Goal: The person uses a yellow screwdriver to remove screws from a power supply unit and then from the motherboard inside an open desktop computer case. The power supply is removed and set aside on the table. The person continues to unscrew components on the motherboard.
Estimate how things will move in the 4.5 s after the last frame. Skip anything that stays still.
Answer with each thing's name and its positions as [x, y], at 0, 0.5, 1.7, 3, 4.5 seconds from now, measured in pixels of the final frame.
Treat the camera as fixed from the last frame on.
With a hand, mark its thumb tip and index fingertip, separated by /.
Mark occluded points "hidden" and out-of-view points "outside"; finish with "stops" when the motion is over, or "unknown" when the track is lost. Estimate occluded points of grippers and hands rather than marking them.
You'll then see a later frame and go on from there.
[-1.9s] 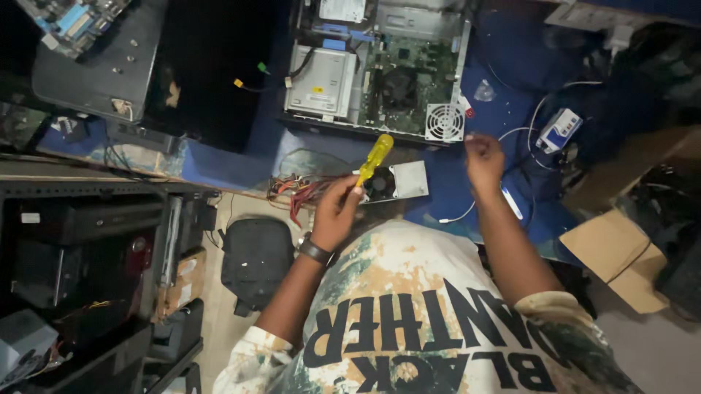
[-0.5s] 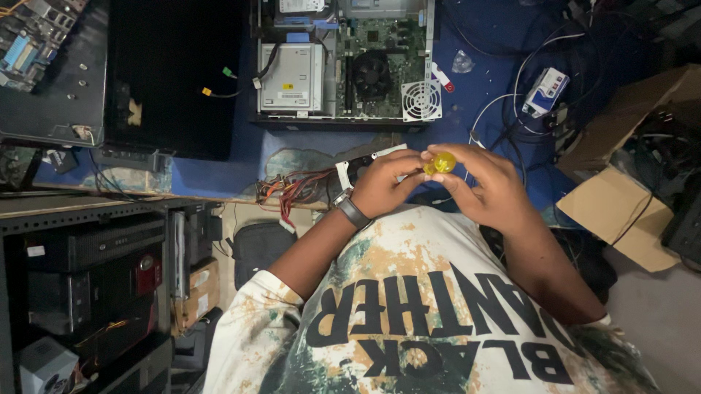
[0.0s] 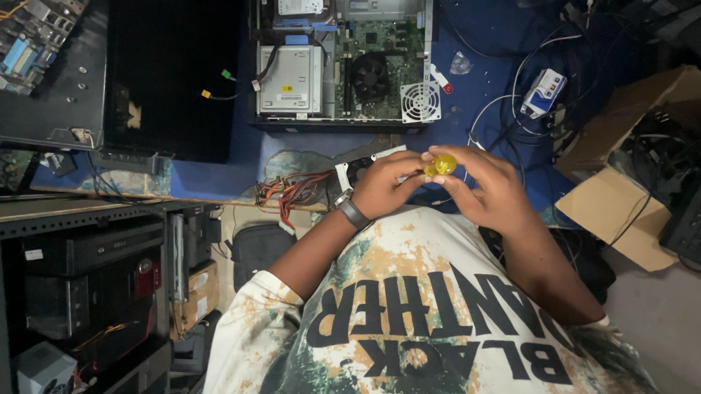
yellow screwdriver: [440, 165] [444, 168] hidden [399, 177] [395, 189]
left hand: [426, 179]/[433, 167] [429, 183]/[437, 168] [408, 179]/[407, 171] [393, 186]/[393, 180] [391, 191]/[387, 177]
right hand: [440, 177]/[436, 147] [443, 179]/[439, 149] [423, 169]/[417, 188] [380, 199]/[391, 184] [370, 195]/[382, 187]

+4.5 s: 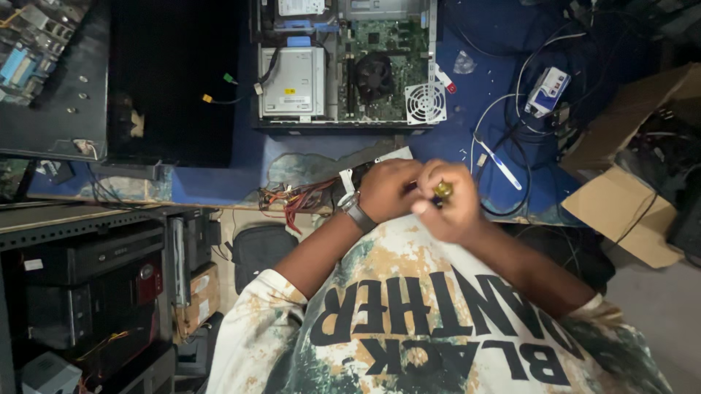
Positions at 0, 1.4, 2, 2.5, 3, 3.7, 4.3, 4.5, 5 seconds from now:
yellow screwdriver: [439, 190] [452, 176] [453, 185] [448, 196] [451, 193] [406, 178] [391, 182] [381, 176] [363, 172]
left hand: [428, 192]/[424, 178] [427, 181]/[431, 170] [431, 189]/[426, 177] [431, 199]/[430, 188] [433, 197]/[439, 188] [420, 182]/[416, 173] [420, 184]/[413, 173] [412, 181]/[407, 174] [397, 179]/[393, 175]
right hand: [426, 198]/[430, 189] [448, 187]/[449, 171] [445, 186]/[442, 190] [452, 182]/[438, 200] [482, 184]/[443, 200] [441, 173]/[437, 164] [425, 181]/[416, 176] [438, 165]/[433, 161] [466, 143]/[465, 137]

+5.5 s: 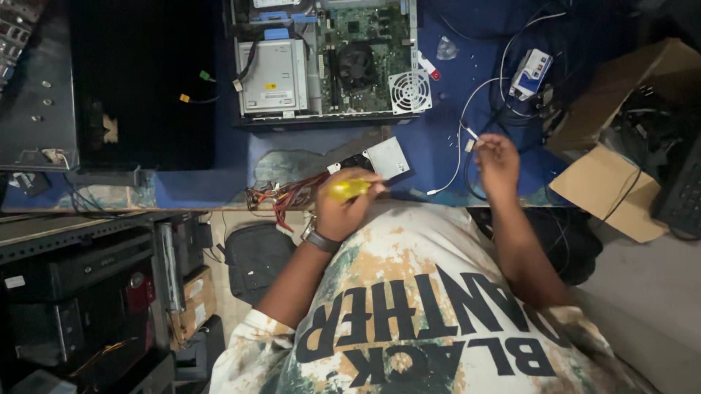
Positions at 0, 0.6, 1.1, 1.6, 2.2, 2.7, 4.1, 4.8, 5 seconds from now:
yellow screwdriver: [353, 188] [469, 181] [561, 174] [545, 179] [547, 179] [541, 174] [536, 184] [527, 173] [518, 159]
silver power supply with cables: [375, 163] [379, 133] [393, 129] [394, 126] [390, 137] [395, 140] [385, 147] stops
left hand: [375, 186]/[376, 177] [390, 194]/[386, 158] [381, 179]/[368, 137] [374, 171]/[365, 123] [369, 171]/[357, 152] [368, 162]/[363, 138] [361, 162]/[350, 132] [366, 156]/[355, 117] [379, 166]/[378, 123]
right hand: [475, 138]/[478, 130] [487, 183]/[482, 175] [611, 180]/[598, 182] [590, 178]/[581, 180] [592, 176]/[581, 180] [588, 168]/[577, 173] [561, 183]/[573, 187] [547, 179]/[593, 165] [538, 157]/[567, 159]

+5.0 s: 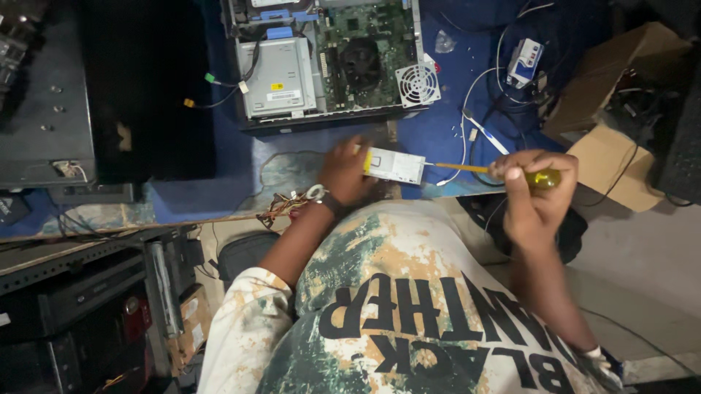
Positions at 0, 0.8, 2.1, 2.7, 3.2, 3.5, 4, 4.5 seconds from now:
yellow screwdriver: [496, 172] [479, 181] [439, 167] [424, 177] [425, 178] [435, 184] [452, 171] [454, 181]
silver power supply with cables: [389, 166] [398, 172] [359, 182] stops
left hand: [373, 180]/[369, 142] [390, 185]/[395, 157] [434, 174]/[437, 168] [406, 180]/[407, 163] [404, 182]/[405, 169] [410, 186]/[413, 179] [373, 205]/[386, 170] [381, 204]/[385, 172]
right hand: [512, 169]/[535, 170] [505, 182]/[486, 196] [481, 149]/[462, 172] [421, 197]/[432, 182] [413, 194]/[421, 178] [459, 165]/[430, 184] [510, 155]/[466, 181] [512, 166]/[462, 181]

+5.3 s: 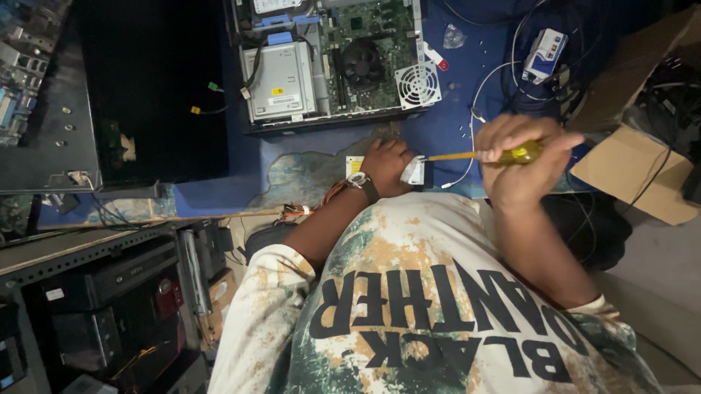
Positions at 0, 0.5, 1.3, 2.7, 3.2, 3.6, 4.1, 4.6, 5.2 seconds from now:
yellow screwdriver: [487, 154] [533, 145] [555, 145] [549, 224] [577, 211] [595, 199] [470, 185] [416, 172] [405, 171]
silver power supply with cables: [384, 170] [384, 171] [379, 174] [364, 191] [374, 182] [402, 173] [414, 169] [420, 168] [419, 169]
left hand: [409, 187]/[416, 156] [412, 190]/[414, 159] [402, 195]/[407, 162] [450, 158]/[453, 153] [335, 205]/[324, 162] [370, 192]/[366, 151] [379, 182]/[376, 151] [383, 183]/[380, 152] [386, 187]/[379, 151]
right hand: [582, 144]/[508, 154] [659, 146]/[579, 144] [668, 155]/[603, 155] [664, 253]/[595, 247] [643, 204]/[654, 203] [696, 220]/[666, 211] [596, 211]/[537, 211] [497, 177]/[469, 190] [479, 175]/[459, 192]

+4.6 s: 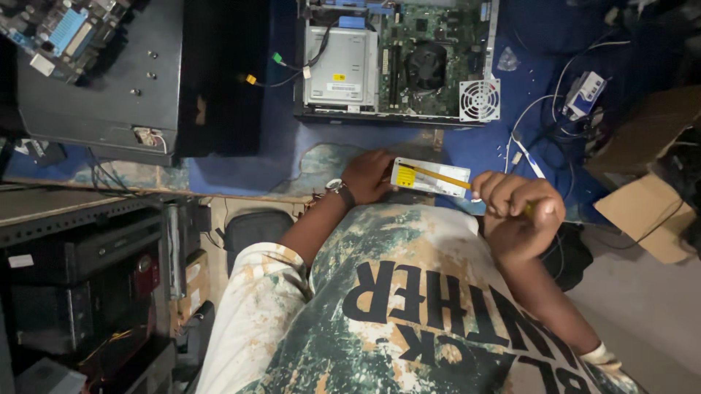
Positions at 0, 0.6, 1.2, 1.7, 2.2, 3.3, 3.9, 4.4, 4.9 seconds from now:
yellow screwdriver: [469, 186] [458, 184] [435, 192] [415, 205] [415, 211] [455, 175] [443, 162] [441, 148] [449, 157]
left hand: [395, 188]/[397, 157] [398, 192]/[397, 156] [396, 192]/[395, 156] [395, 191]/[394, 154] [396, 190]/[395, 153] [400, 187]/[400, 154] [407, 183]/[406, 145] [407, 186]/[410, 150] [407, 185]/[410, 149]
right hand: [556, 204]/[515, 210] [540, 200]/[505, 211] [492, 228]/[479, 240] [447, 273]/[460, 270] [441, 286]/[464, 277] [490, 167]/[468, 190] [490, 132]/[447, 176] [466, 164]/[449, 135] [494, 164]/[453, 151]

